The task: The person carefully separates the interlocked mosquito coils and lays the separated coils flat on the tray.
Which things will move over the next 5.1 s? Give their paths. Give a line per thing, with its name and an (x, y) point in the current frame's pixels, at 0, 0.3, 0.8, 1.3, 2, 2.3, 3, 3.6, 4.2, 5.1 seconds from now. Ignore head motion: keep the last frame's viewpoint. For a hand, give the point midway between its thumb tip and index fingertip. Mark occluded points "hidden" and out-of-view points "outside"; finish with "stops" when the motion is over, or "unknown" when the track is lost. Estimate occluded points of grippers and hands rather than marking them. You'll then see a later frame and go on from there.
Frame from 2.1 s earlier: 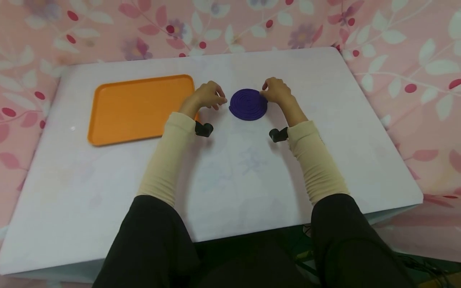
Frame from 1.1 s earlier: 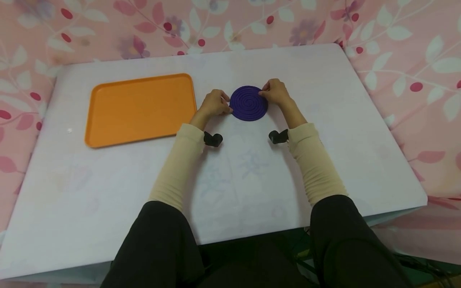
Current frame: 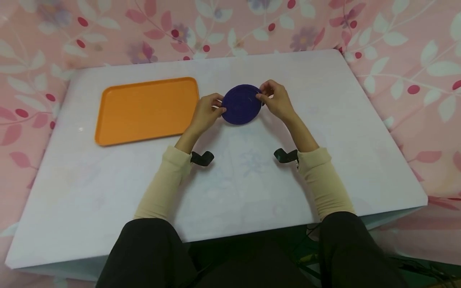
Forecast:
purple spiral mosquito coil: hidden (239, 107) (240, 108) (238, 110) (237, 111) (238, 112) (236, 115) (238, 119) (236, 118) (234, 123)
purple spiral mosquito coil: hidden (240, 106) (243, 108) (242, 110) (243, 112) (244, 113) (246, 114) (243, 118) (245, 117) (250, 120)

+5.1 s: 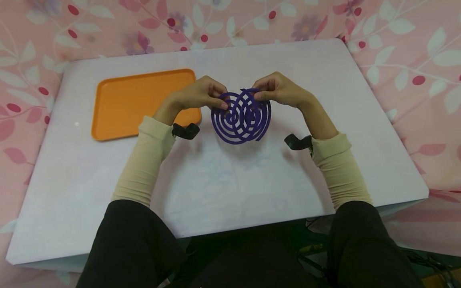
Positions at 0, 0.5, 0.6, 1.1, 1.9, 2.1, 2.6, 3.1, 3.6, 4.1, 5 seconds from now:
purple spiral mosquito coil: (233, 118) (230, 116) (229, 115) (228, 111) (228, 105) (228, 105) (225, 103) (223, 100) (221, 92) (220, 87) (214, 85)
purple spiral mosquito coil: (250, 115) (254, 112) (254, 111) (255, 107) (257, 102) (256, 102) (256, 101) (256, 98) (259, 90) (261, 87) (262, 86)
left hand: (226, 106) (225, 104) (224, 103) (223, 101) (221, 96) (220, 96) (218, 95) (215, 91) (212, 86) (209, 82) (201, 80)
right hand: (250, 98) (252, 94) (252, 93) (253, 89) (256, 84) (256, 84) (256, 83) (257, 79) (265, 72) (268, 70) (272, 69)

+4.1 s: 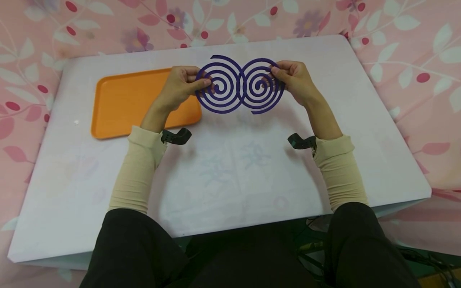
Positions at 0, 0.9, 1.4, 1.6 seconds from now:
purple spiral mosquito coil: (220, 86) (214, 83) (205, 82) (201, 81)
left hand: (209, 80) (201, 78) (193, 76) (188, 75)

